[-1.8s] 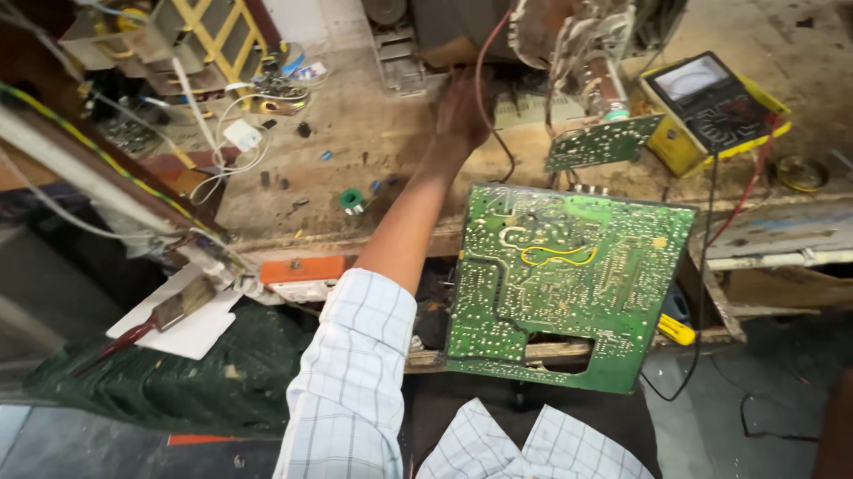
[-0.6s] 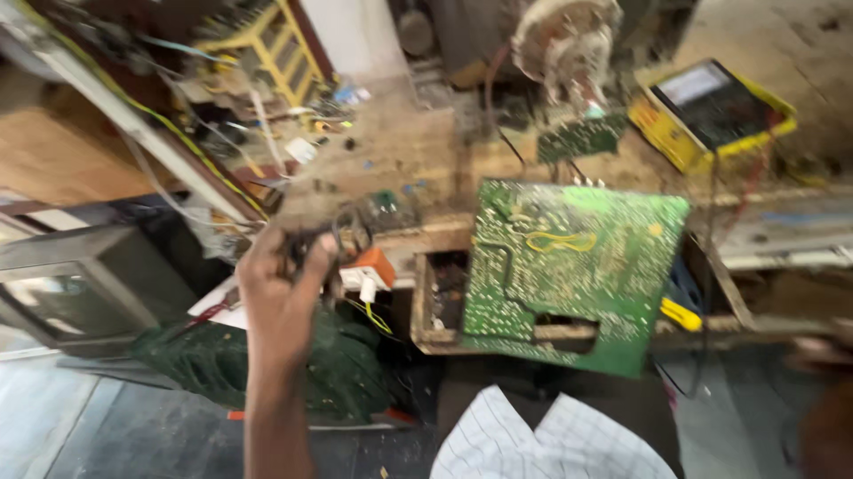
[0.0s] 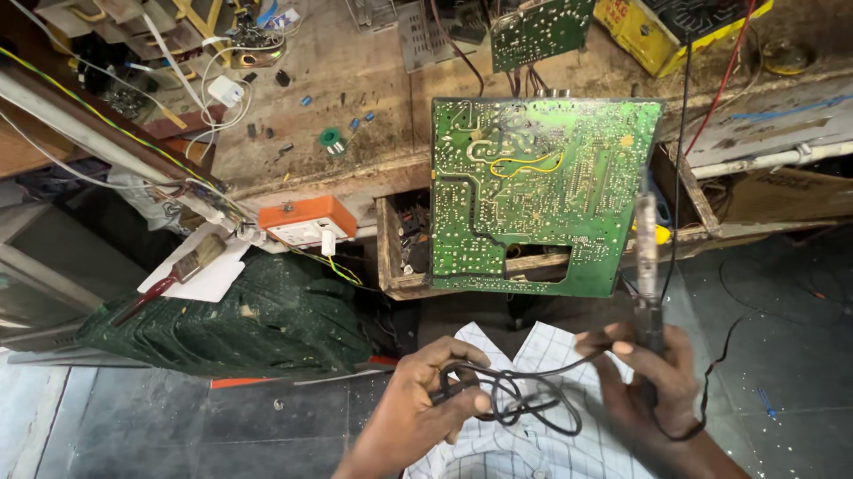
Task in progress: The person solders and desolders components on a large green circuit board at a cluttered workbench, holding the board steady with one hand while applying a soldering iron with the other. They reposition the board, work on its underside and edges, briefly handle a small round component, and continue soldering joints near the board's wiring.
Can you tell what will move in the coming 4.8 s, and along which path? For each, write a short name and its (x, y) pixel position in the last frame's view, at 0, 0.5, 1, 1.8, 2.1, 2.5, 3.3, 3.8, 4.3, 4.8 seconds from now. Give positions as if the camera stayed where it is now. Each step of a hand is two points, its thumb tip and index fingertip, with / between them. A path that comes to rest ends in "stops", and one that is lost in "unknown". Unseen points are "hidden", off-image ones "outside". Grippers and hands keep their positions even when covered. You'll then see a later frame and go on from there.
soldering iron with black handle: (649, 303) hidden hidden (597, 292) (618, 257) (593, 270) (564, 276) (556, 263) (578, 294) (570, 310)
black power cord: (520, 394) (522, 303) (568, 331) (515, 309) (522, 311) (528, 311) (518, 316) (506, 312) (453, 272) (452, 276)
left hand: (486, 396)/(483, 371) (338, 328)/(343, 332) (372, 353)/(362, 337) (515, 312)/(524, 316) (522, 314)/(530, 316) (520, 320)/(526, 298) (520, 322)/(520, 326) (511, 317)/(507, 312) (464, 273)/(460, 276) (465, 272)/(460, 273)
right hand: (604, 353)/(632, 337) (800, 310)/(781, 302) (821, 320)/(796, 297) (551, 347)/(582, 338) (563, 315)/(607, 298) (556, 319)/(574, 311) (540, 326)/(555, 313) (533, 312)/(546, 300) (592, 331)/(588, 300) (589, 339)/(592, 305)

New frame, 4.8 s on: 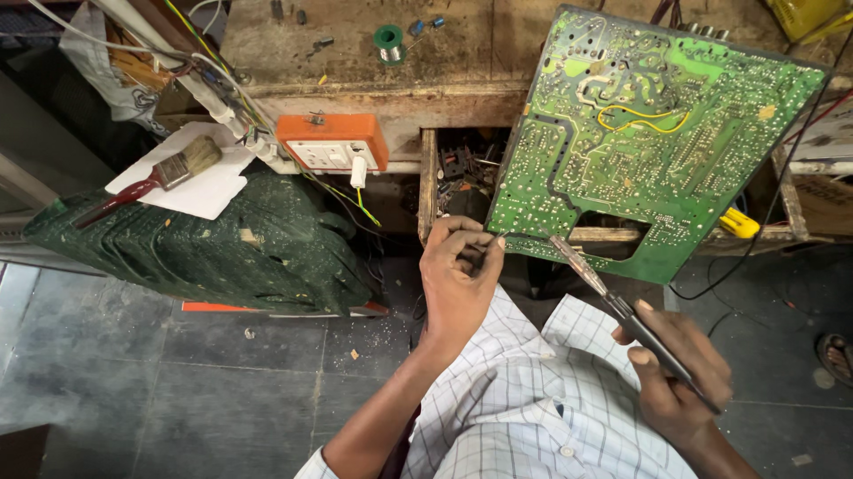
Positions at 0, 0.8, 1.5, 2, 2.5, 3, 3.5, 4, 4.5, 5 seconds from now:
soldering iron with black handle: (616, 305) (586, 300) (594, 282) (596, 281) (595, 285) (571, 309) (567, 310) (565, 311) (566, 311) (572, 313)
black power cord: (482, 243) (465, 244) (462, 247) (462, 248) (460, 248) stops
left hand: (500, 241)/(492, 242) (485, 238)/(477, 238) (482, 238)/(476, 238) (483, 239)/(477, 240) (479, 237)/(472, 240) (479, 242)/(472, 244) (481, 244)/(473, 243) (478, 243)/(469, 243) (478, 244)/(471, 246) (480, 241)/(476, 245)
right hand: (633, 340)/(644, 304) (612, 331)/(614, 296) (633, 306)/(620, 276) (636, 295)/(619, 279) (637, 299)/(617, 277) (594, 331)/(596, 305) (580, 338)/(593, 304) (573, 341)/(590, 304) (580, 343)/(589, 304) (592, 343)/(604, 306)

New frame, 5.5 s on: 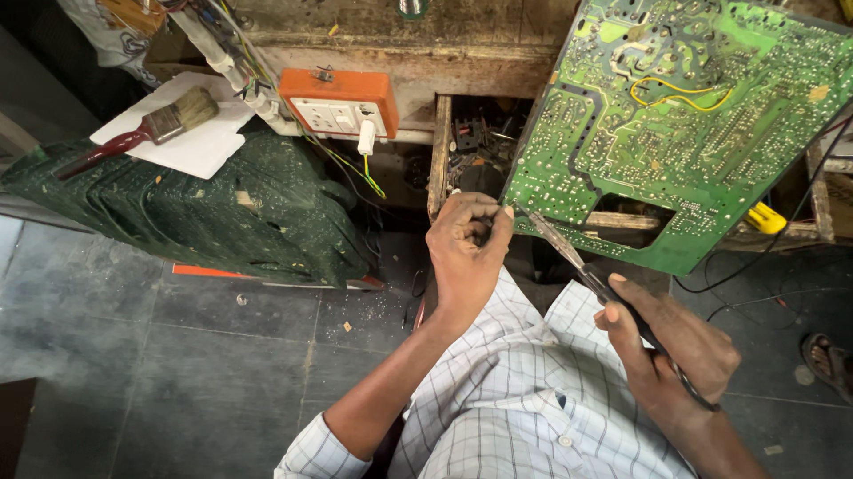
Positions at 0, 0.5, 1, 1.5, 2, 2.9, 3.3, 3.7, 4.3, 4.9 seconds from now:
soldering iron with black handle: (593, 281) (595, 278) (585, 280) (585, 281) (606, 281) (648, 285) (653, 285) (655, 285) (640, 290) (626, 288)
black power cord: (485, 224) (482, 223) (480, 223) (480, 223) (485, 223) (487, 227) (485, 230) (487, 241) (498, 233) (494, 226)
left hand: (507, 211)/(503, 214) (503, 212)/(500, 213) (502, 212)/(498, 212) (503, 210)/(498, 212) (507, 210)/(503, 214) (513, 211)/(507, 214) (512, 216)/(506, 215) (515, 222)/(511, 215) (522, 214)/(519, 205) (513, 213)/(510, 202)
right hand: (612, 303)/(622, 275) (611, 297)/(621, 272) (596, 307)/(609, 269) (596, 310)/(610, 272) (620, 305)/(636, 273) (664, 303)/(679, 276) (670, 306)/(685, 279) (673, 307)/(688, 278) (657, 312)/(671, 283) (646, 307)/(654, 281)

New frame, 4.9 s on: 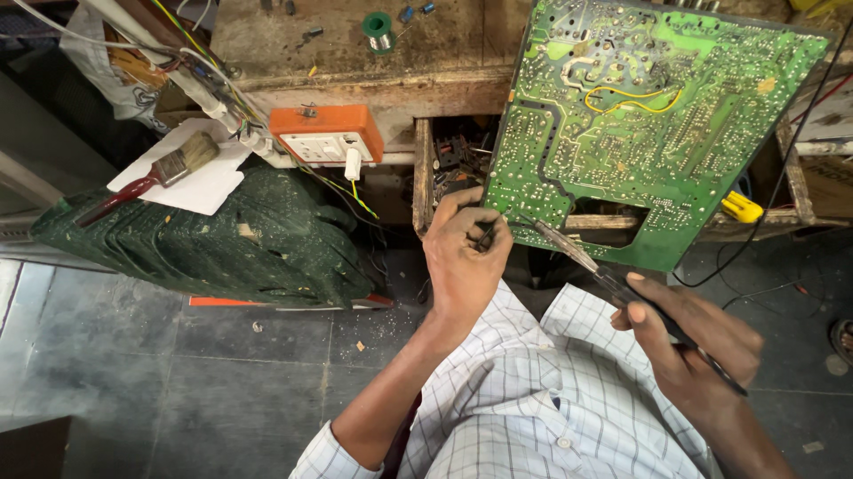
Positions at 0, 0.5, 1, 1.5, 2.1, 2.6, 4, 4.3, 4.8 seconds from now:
soldering iron with black handle: (610, 283) (616, 277) (609, 278) (604, 272) (597, 280) (596, 280) (587, 284) (585, 285) (590, 278)
right hand: (630, 300)/(636, 275) (639, 295)/(639, 273) (633, 295)/(633, 271) (628, 294)/(628, 267) (612, 303)/(617, 278) (611, 304)/(617, 279) (598, 313)/(605, 289) (595, 315)/(602, 290) (601, 308)/(611, 282)

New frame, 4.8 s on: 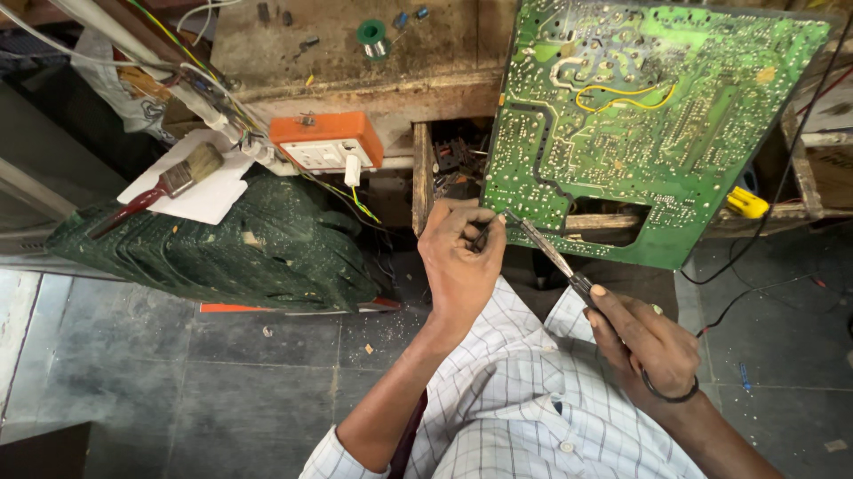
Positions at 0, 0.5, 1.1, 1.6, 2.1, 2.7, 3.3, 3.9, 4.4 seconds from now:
soldering iron with black handle: (578, 283) (581, 279) (582, 280) (597, 281) (591, 278) (591, 277) (587, 275) (597, 272) (612, 272)
right hand: (591, 316)/(600, 288) (592, 314)/(600, 282) (594, 312)/(603, 283) (610, 309)/(616, 283) (606, 305)/(611, 278) (602, 304)/(611, 275) (600, 306)/(609, 275) (610, 300)/(618, 268) (628, 298)/(635, 268)

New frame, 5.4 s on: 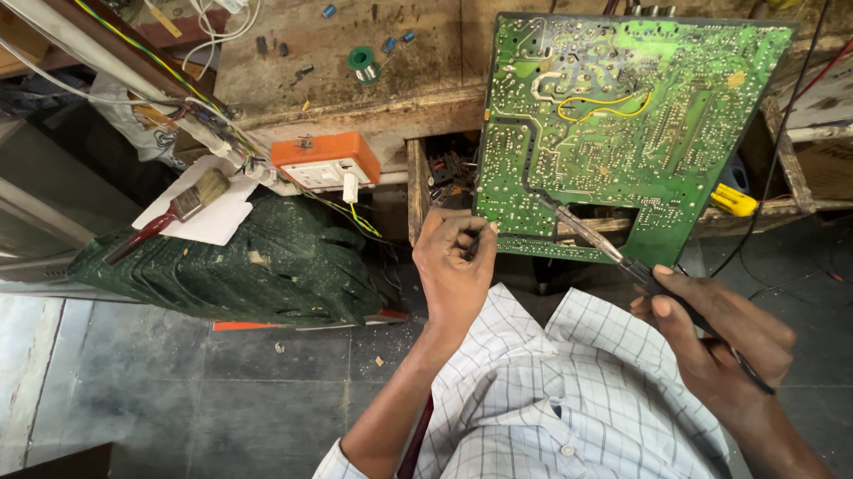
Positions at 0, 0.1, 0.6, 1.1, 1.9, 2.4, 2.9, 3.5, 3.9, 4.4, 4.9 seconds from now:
soldering iron with black handle: (636, 271) (636, 272) (636, 273) (598, 279) (582, 279) (578, 282) (576, 282) (581, 280) (601, 281) (608, 312) (617, 296)
right hand: (653, 296)/(660, 270) (652, 296)/(660, 270) (653, 295)/(658, 270) (617, 304)/(618, 275) (596, 311)/(601, 279) (590, 315)/(598, 284) (588, 316)/(596, 284) (594, 313)/(600, 282) (617, 313)/(626, 283) (625, 346)/(631, 315) (633, 333)/(637, 302)

